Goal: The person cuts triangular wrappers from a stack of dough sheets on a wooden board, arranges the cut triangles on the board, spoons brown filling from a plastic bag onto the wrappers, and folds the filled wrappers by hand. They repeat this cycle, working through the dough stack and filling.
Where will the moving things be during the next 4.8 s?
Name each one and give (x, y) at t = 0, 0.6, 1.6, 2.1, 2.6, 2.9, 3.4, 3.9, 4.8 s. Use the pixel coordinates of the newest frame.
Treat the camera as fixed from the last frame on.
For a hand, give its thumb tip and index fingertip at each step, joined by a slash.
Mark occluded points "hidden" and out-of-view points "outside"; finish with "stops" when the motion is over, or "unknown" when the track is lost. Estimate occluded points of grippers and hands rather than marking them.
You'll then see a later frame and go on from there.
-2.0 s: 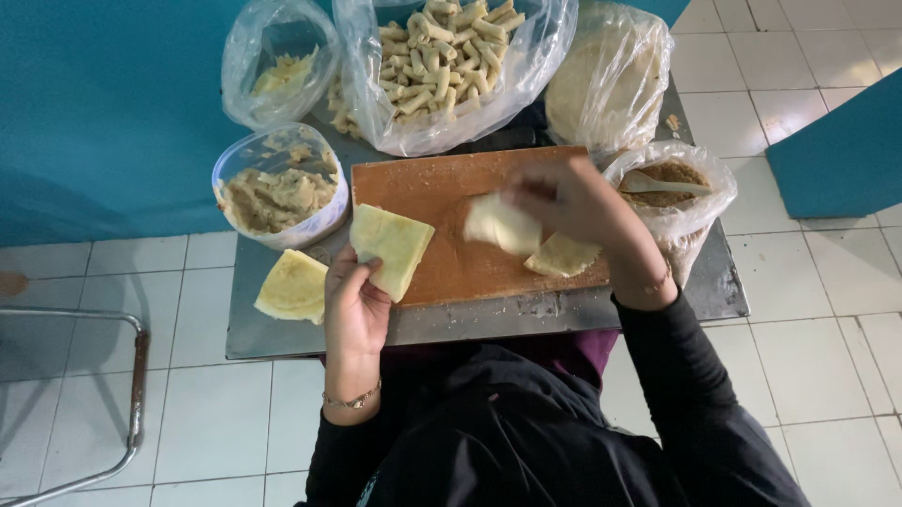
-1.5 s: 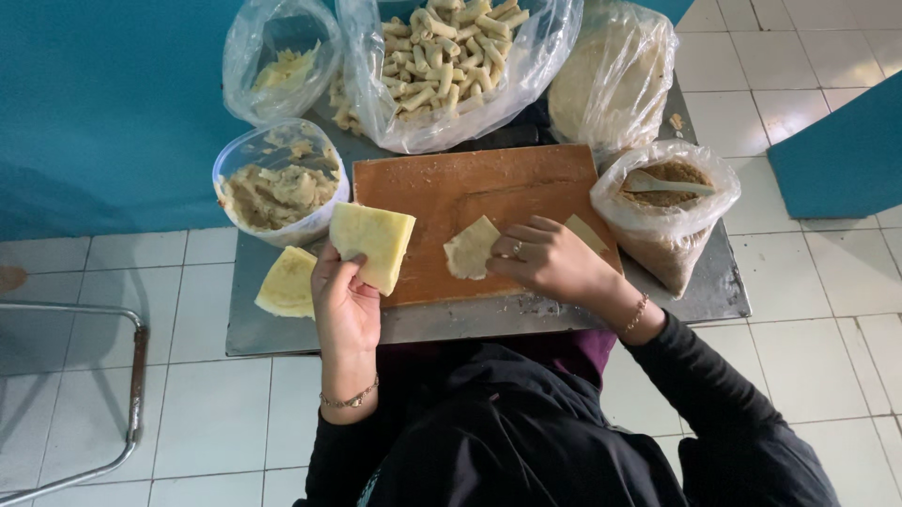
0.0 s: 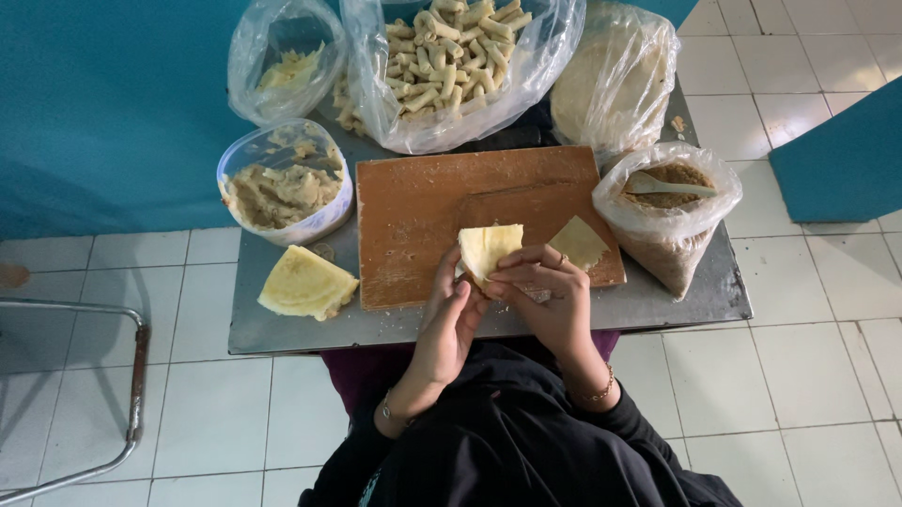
small stack of yellow dough wrappers: (489, 252) (483, 276) (479, 272) (429, 271) (327, 260) (327, 261) (326, 266) (334, 266) (443, 261)
thin triangular dough wrapper: hidden hidden hidden (530, 256) (445, 350) (445, 350) hidden hidden (477, 284)
left hand: (461, 280)/(466, 240) (473, 287)/(462, 236) (484, 280)/(475, 243) (425, 270)/(413, 243) (321, 255)/(296, 218) (323, 257)/(297, 221) (323, 259)/(294, 224) (331, 264)/(305, 230) (462, 288)/(465, 281)
right hand: (495, 289)/(497, 273) (509, 274)/(508, 273) (501, 274)/(500, 263) (555, 245)/(538, 238) (470, 249)/(464, 243) (479, 346)/(470, 337) (459, 320)/(456, 308) (470, 366)/(478, 359) (507, 258)/(499, 262)

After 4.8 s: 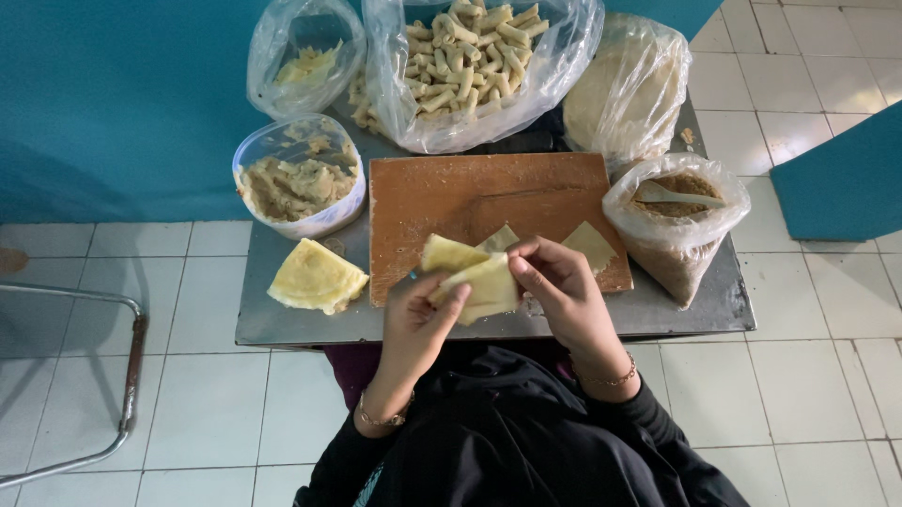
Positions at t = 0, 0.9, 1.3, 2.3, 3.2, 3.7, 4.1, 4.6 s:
small stack of yellow dough wrappers: (450, 262) (426, 269) (355, 263) (481, 256) (482, 286) (493, 308) (492, 316) (495, 338)
thin triangular dough wrapper: (483, 286) (456, 297) (504, 191) (541, 192) stops
triangular dough wrapper with torn edge: hidden hidden hidden hidden hidden (520, 291) (538, 274) (541, 274)
left hand: (468, 289)/(470, 282) (435, 288)/(429, 284) (347, 253)/(358, 260) (471, 283)/(444, 220) (471, 305)/(444, 222) (471, 325)/(480, 239) (459, 324)/(489, 246) (498, 305)/(513, 274)
right hand: (514, 261)/(505, 265) (471, 294)/(464, 279) (522, 180)/(528, 175) (479, 286)/(493, 258) (506, 277)/(504, 259) (534, 261)/(531, 238) (575, 243)/(575, 215) (544, 232)/(534, 209)

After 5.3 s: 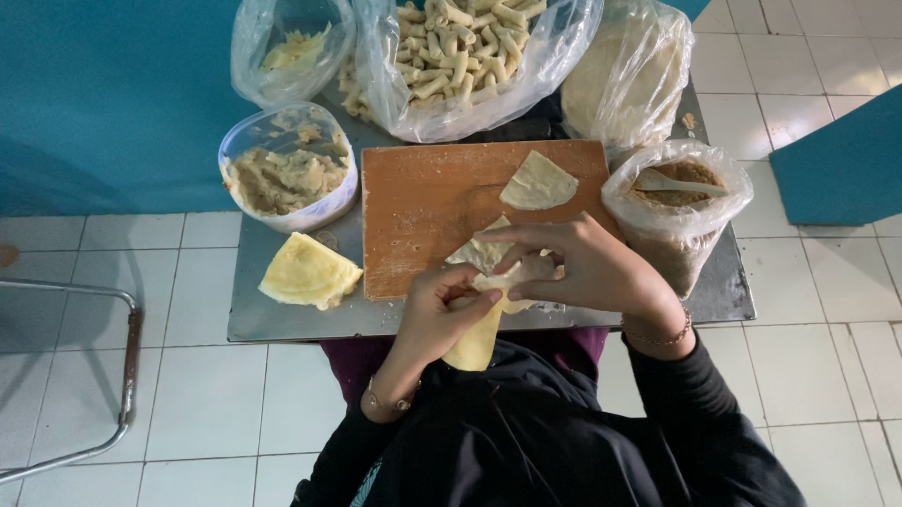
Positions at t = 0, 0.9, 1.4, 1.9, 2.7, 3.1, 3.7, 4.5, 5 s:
small stack of yellow dough wrappers: (474, 335) (468, 348) (458, 349) (451, 337) (421, 320) (410, 306) (411, 273) (457, 269) (456, 280)
triangular dough wrapper with torn edge: (516, 279) (512, 276) (509, 279) (503, 283) (487, 251) (438, 182) (445, 191) stops
left hand: (496, 295)/(488, 294) (491, 302)/(493, 297) (477, 300)/(488, 285) (476, 294)/(473, 295) (430, 267)/(433, 255) (401, 248)/(399, 228) (384, 235)/(378, 226) (457, 275)/(432, 248) (450, 270)/(426, 241)
right hand: (512, 300)/(483, 237) (511, 315)/(470, 245) (518, 308)/(480, 252) (529, 314)/(512, 281) (478, 247)/(475, 245) (442, 203)/(451, 202) (475, 211)/(459, 193) (464, 293)/(473, 263) (483, 292)/(473, 270)

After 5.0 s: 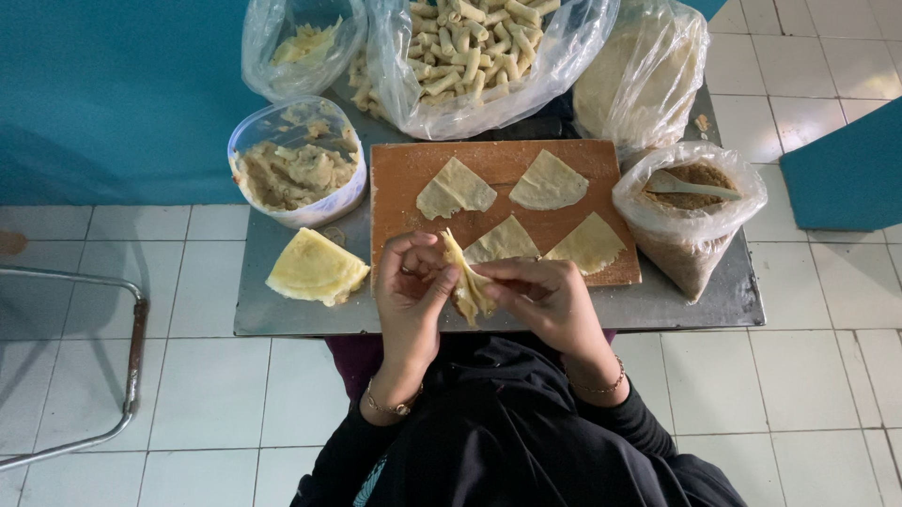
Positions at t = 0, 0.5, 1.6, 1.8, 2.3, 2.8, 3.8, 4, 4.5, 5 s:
small stack of yellow dough wrappers: (462, 279) (476, 290) (296, 269) (318, 257) (321, 262) (307, 262) stops
thin triangular dough wrapper: hidden (494, 286) (413, 256) (413, 255) (415, 260) (415, 260) (428, 254) stops
left hand: (457, 269)/(433, 239) (478, 295)/(461, 230) (273, 251)/(276, 243) (300, 247)/(300, 237) (292, 263)/(285, 252) (280, 248)/(275, 241) (432, 309)/(431, 274) stops
right hand: (489, 291)/(480, 269) (505, 274)/(498, 274) (433, 289)/(423, 279) (434, 288)/(423, 278) (441, 257)/(413, 248) (351, 179)/(330, 163) (456, 262)/(424, 217) (452, 271)/(424, 226) (448, 274)/(422, 240) (442, 267)/(432, 231)

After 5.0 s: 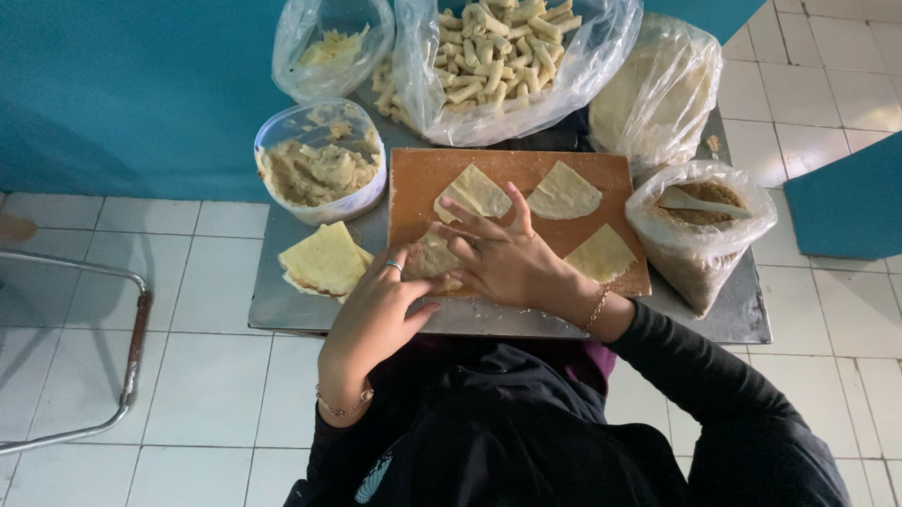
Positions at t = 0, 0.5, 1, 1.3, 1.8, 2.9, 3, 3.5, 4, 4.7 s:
left hand: (437, 309)/(444, 279) (434, 311)/(441, 283) (443, 300)/(446, 278) (478, 308)/(472, 279) (518, 327)/(533, 272) (516, 325)/(530, 283) (516, 327)/(529, 283) (514, 326)/(534, 276) (510, 325)/(527, 281) (476, 333)/(475, 293)
right hand: (451, 273)/(443, 236) (438, 291)/(429, 245) (494, 270)/(491, 223) (545, 270)/(533, 228) (550, 271)/(546, 230) (521, 287)/(515, 236) (523, 281)/(518, 230) (542, 271)/(541, 228) (522, 301)/(526, 265) (530, 300)/(520, 252)

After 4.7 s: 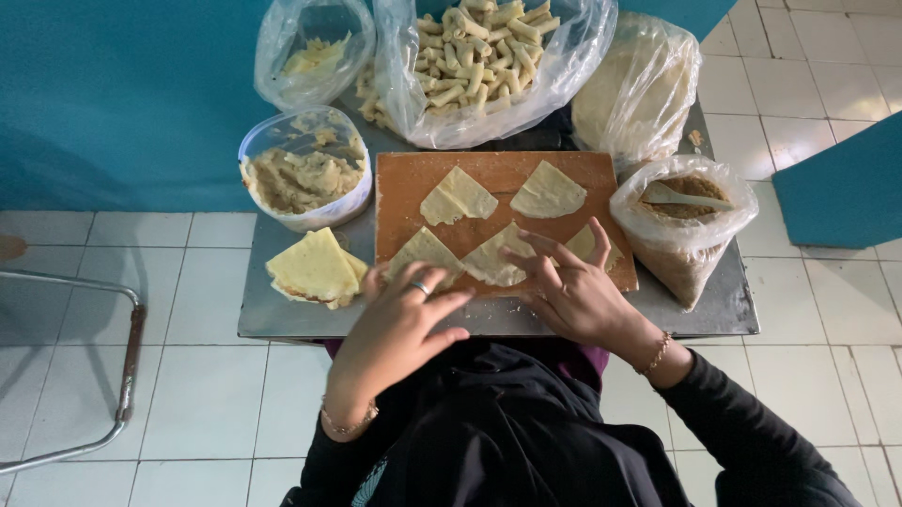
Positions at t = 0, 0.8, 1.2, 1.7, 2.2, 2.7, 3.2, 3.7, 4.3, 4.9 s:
left hand: (469, 334)/(467, 294) (470, 333)/(474, 294) (430, 312)/(429, 290) (430, 310)/(421, 295) (430, 311)/(418, 298) (432, 305)/(431, 289) (435, 303)/(436, 287) (438, 303)/(436, 287) (439, 302)/(437, 286) (467, 283)/(453, 273)
right hand: (522, 299)/(510, 251) (503, 317)/(507, 287) (458, 271)/(432, 226) (462, 281)/(441, 239) (459, 289)/(434, 242) (362, 195)/(357, 171) (325, 182)/(329, 165) (321, 182)/(322, 169) (316, 181)/(320, 170) (581, 185)/(565, 185)

